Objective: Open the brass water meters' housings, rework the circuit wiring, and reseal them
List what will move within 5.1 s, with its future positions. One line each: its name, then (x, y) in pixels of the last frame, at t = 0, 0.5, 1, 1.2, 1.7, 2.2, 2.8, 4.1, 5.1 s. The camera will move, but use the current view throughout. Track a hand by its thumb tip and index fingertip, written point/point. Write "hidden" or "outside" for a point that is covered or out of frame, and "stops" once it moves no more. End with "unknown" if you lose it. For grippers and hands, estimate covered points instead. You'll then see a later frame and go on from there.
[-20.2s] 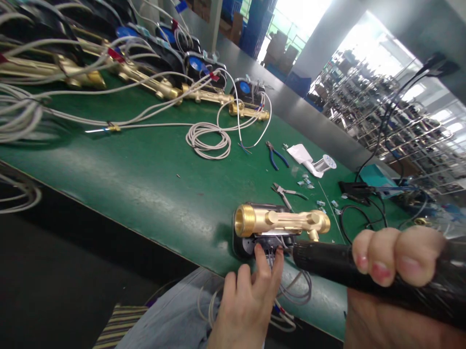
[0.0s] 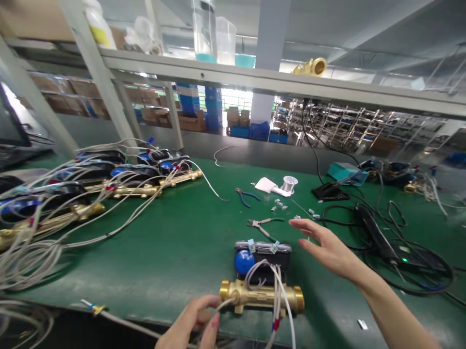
green-handled cutting pliers: (262, 226) (262, 228) (326, 203) (334, 227) (308, 274) (297, 269) (296, 273) (280, 263) (311, 263)
small clear and teal plastic seal: (251, 245) (251, 245) (251, 245) (251, 245) hidden hidden hidden (248, 243) (259, 206)
right hand: (299, 240)/(288, 226) (265, 233)/(270, 234) (335, 212)/(326, 218) (343, 235)/(331, 247) (321, 295)/(307, 255) (313, 289)/(301, 258) (311, 294)/(297, 268) (294, 275)/(284, 254) (320, 276)/(310, 255)

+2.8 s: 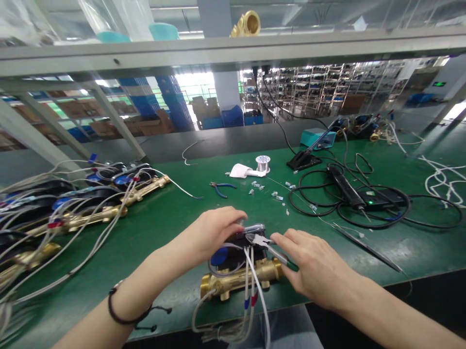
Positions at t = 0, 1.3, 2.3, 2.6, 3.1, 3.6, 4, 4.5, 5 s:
green-handled cutting pliers: (272, 248) (254, 244) (286, 234) (290, 234) (277, 246) (273, 246) (274, 246) (294, 241) (299, 237)
small clear and teal plastic seal: hidden (221, 235) (231, 195) stops
left hand: (240, 225)/(246, 220) (218, 242)/(225, 239) (235, 192)/(234, 191) (241, 181)/(240, 177) (224, 247)/(218, 232) (232, 246)/(229, 247) (232, 245)/(229, 244) (231, 236)/(236, 239) (228, 234)/(222, 229)
right hand: (285, 264)/(270, 244) (265, 252)/(253, 236) (291, 244)/(280, 229) (293, 245)/(288, 235) (286, 257)/(273, 239) (285, 260)/(280, 254) (285, 261)/(282, 261) (295, 253)/(301, 242) (358, 239)/(360, 245)

